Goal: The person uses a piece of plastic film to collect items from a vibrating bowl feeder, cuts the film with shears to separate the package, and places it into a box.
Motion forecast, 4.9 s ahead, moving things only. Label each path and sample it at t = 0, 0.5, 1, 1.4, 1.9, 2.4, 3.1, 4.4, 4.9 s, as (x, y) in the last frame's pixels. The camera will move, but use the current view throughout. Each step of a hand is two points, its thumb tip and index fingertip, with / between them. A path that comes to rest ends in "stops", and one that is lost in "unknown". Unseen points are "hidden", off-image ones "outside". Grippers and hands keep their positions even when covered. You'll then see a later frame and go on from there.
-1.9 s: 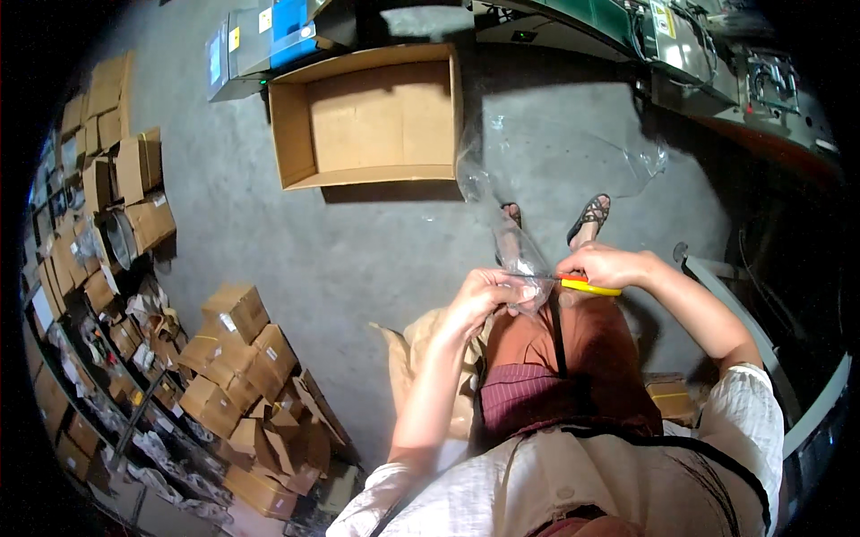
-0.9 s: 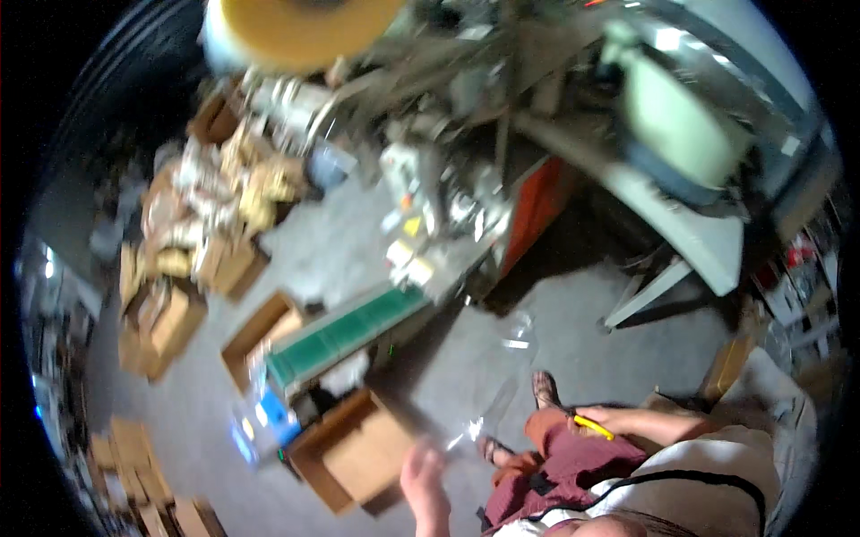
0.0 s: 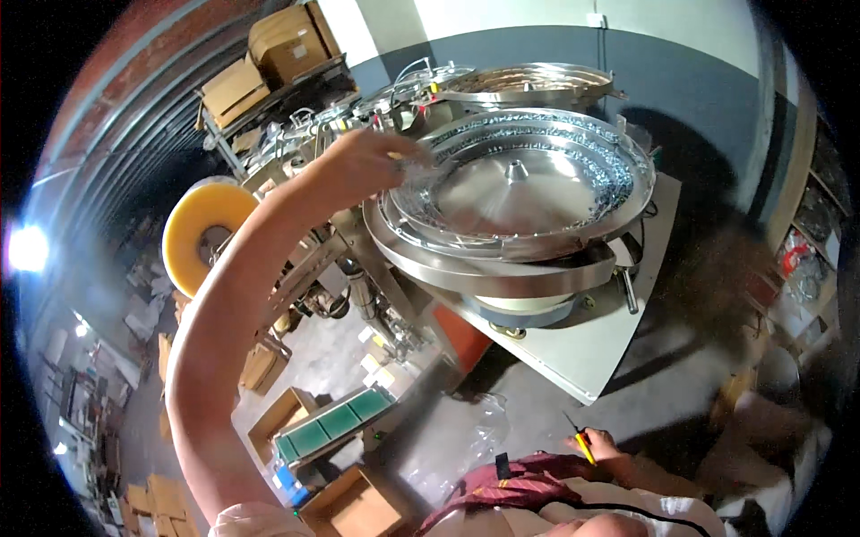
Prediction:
scissors with yellow and red handles: (582, 442) (584, 433) (555, 434) (555, 382) (564, 371) hidden hidden hidden hidden
small clear plastic pouch: (422, 177) (447, 179) (424, 173) (334, 263) (331, 441) (435, 518) hidden hidden hidden
long strip of clear plastic film: (470, 443) (470, 443) (470, 443) (470, 443) (470, 443) (470, 443) (460, 474) outside outside
left hand: (403, 183)/(424, 157) (464, 160)/(446, 150) (407, 140)/(407, 137) (294, 244)/(308, 241) (320, 441)/(320, 437) (436, 517)/(446, 525) (466, 460)/(476, 469) outside outside
right hand: (568, 445)/(582, 443) (573, 442)/(587, 436) (549, 445)/(557, 427) (571, 383)/(581, 367) (620, 346)/(626, 337) (505, 424)/(498, 399) (467, 463)/(477, 464) outside outside

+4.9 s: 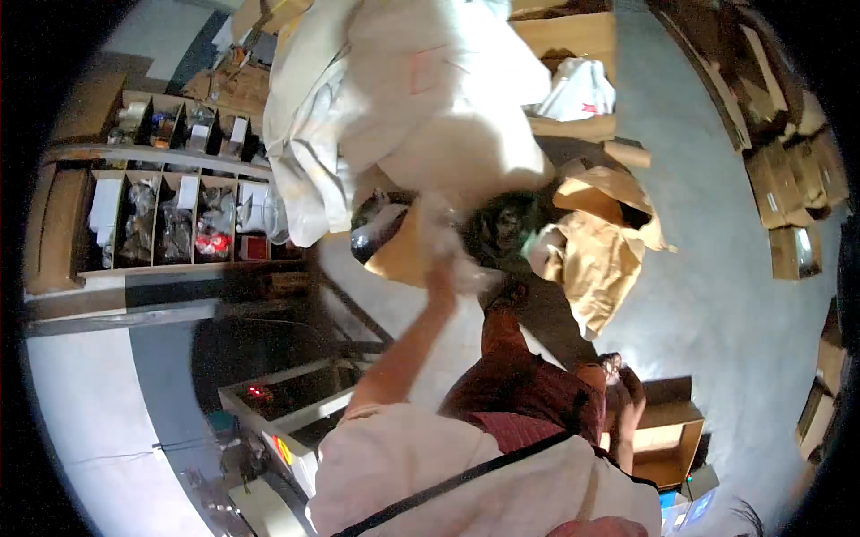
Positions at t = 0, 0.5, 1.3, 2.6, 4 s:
left hand: (427, 272)/(430, 264) (369, 239)/(366, 229) (518, 221)/(523, 211) outside outside
right hand: (607, 386)/(610, 370) (505, 397)/(512, 385) (483, 439)/(490, 443) (480, 531)/(480, 529) outside

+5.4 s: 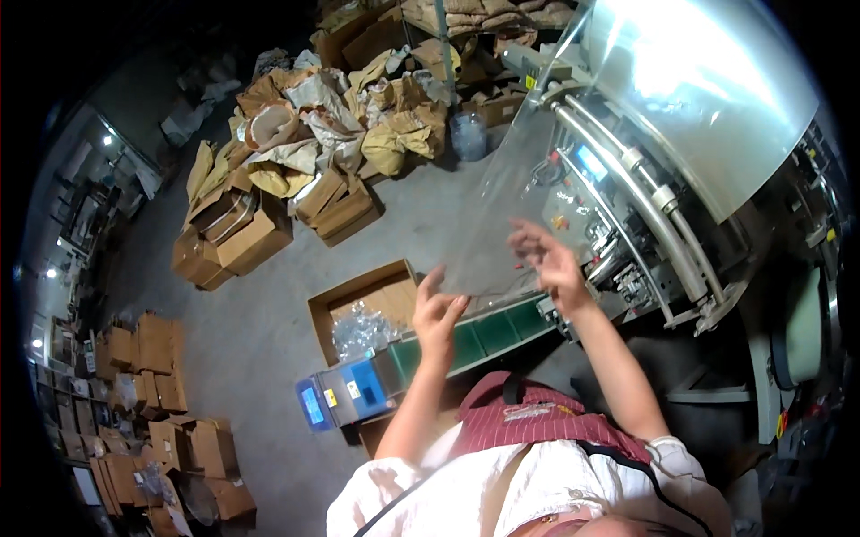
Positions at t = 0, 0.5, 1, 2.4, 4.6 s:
clear film sheet attached to a large roll: (497, 228) (576, 191) (585, 179) (555, 217) (551, 241)
left hand: (468, 300)/(468, 299) (489, 320)/(488, 321) (453, 182)/(454, 169) (504, 281)/(503, 278) (512, 296)/(514, 288)
right hand: (540, 278)/(521, 228) (625, 205)/(613, 169) (624, 214)/(623, 176) (536, 272)/(535, 270) (547, 313)/(552, 285)

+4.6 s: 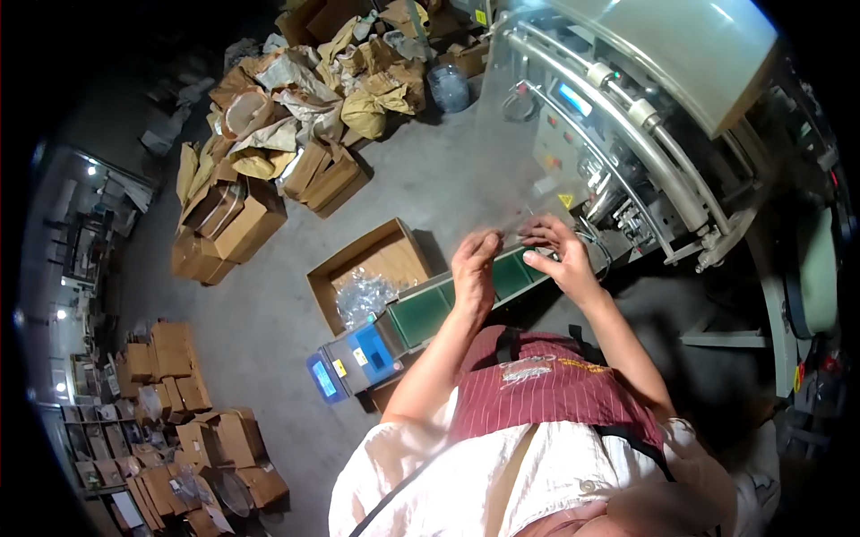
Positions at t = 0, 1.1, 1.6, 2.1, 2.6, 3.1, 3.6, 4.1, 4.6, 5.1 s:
scissors with yellow and red handles: (800, 376) (807, 374) (786, 364) (742, 388) (624, 345) (528, 321) (510, 289) (512, 277) (520, 299) (505, 319)
clear film sheet attached to a large roll: (517, 175) (426, 101) (470, 127) (456, 135) (465, 160) (465, 205) (487, 206) (479, 220) (482, 216) (501, 216)
left hand: (493, 241)/(495, 232) (474, 216)/(471, 214) (488, 233)/(473, 218) (470, 238)/(460, 229) (438, 244)/(429, 251) (437, 271)/(435, 269) (464, 278)/(463, 270) (467, 297)/(470, 289) (473, 293)/(471, 291) (484, 291)/(481, 287)
right hand: (531, 255)/(534, 225) (796, 376)/(801, 368) (788, 361)/(789, 364) (736, 383)/(745, 371) (615, 350)/(626, 334) (514, 338)/(533, 312) (486, 291)/(495, 273) (490, 287)/(499, 272) (499, 307)/(510, 297) (494, 330)/(500, 309)

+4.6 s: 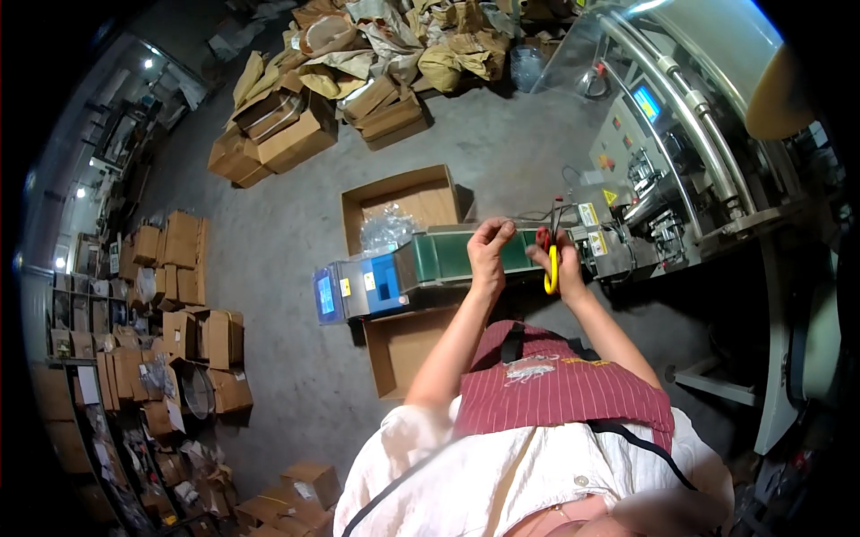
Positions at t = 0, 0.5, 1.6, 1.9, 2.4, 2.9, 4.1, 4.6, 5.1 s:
scissors with yellow and red handles: (551, 247) (531, 266) (542, 257) (540, 259) (548, 276) (573, 236) (582, 209) (605, 194) (615, 196)
clear film sheet attached to a large roll: (537, 161) (555, 165) (561, 166) (559, 167) (556, 166) (563, 167) (570, 153) (605, 152) (626, 154)
left hand: (510, 226)/(508, 225) (521, 227)/(518, 225) (526, 239)/(526, 237) (525, 239)/(526, 236) (520, 237)/(521, 234) (522, 236)/(524, 235) (472, 240)/(474, 224) (520, 222)/(522, 223) (552, 187)/(569, 218)
right hand: (529, 251)/(541, 245) (517, 273)/(527, 258) (526, 260)/(547, 253) (525, 262)/(542, 253) (534, 278)/(552, 269) (559, 239)/(555, 224) (557, 221)/(569, 208) (586, 206)/(595, 195) (599, 209)/(603, 197)

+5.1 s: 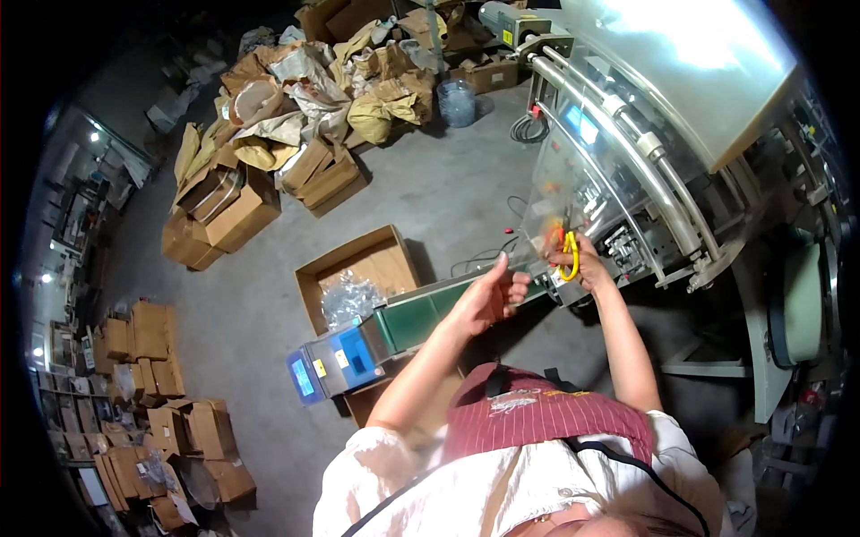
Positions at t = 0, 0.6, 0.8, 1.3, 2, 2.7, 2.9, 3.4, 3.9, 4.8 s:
scissors with yellow and red handles: (567, 240) (562, 269) (579, 335) (587, 284) (513, 214) (489, 284) (447, 447) (514, 486) (567, 358) (566, 362)
clear film sheet attached to a large roll: (571, 195) (554, 203) (553, 203) (550, 208) (538, 227) (537, 195) (552, 207) (552, 219) (550, 221) (532, 229)
left hand: (502, 255)/(525, 282) (507, 252)/(505, 249) (504, 252)/(503, 249) (497, 253)/(498, 248) (497, 253)/(496, 246) (504, 255)/(504, 252) (507, 251)/(507, 246) (497, 264)/(498, 257) (499, 275)/(498, 274) (483, 296)/(490, 288)
right hand: (552, 259)/(555, 244) (550, 279)/(555, 273) (573, 352)/(597, 326) (599, 304)/(594, 245) (537, 211)/(525, 188) (510, 312)/(524, 257) (457, 499)/(473, 427) (515, 527)/(470, 471) (548, 377)/(565, 351) (551, 376)/(563, 350)

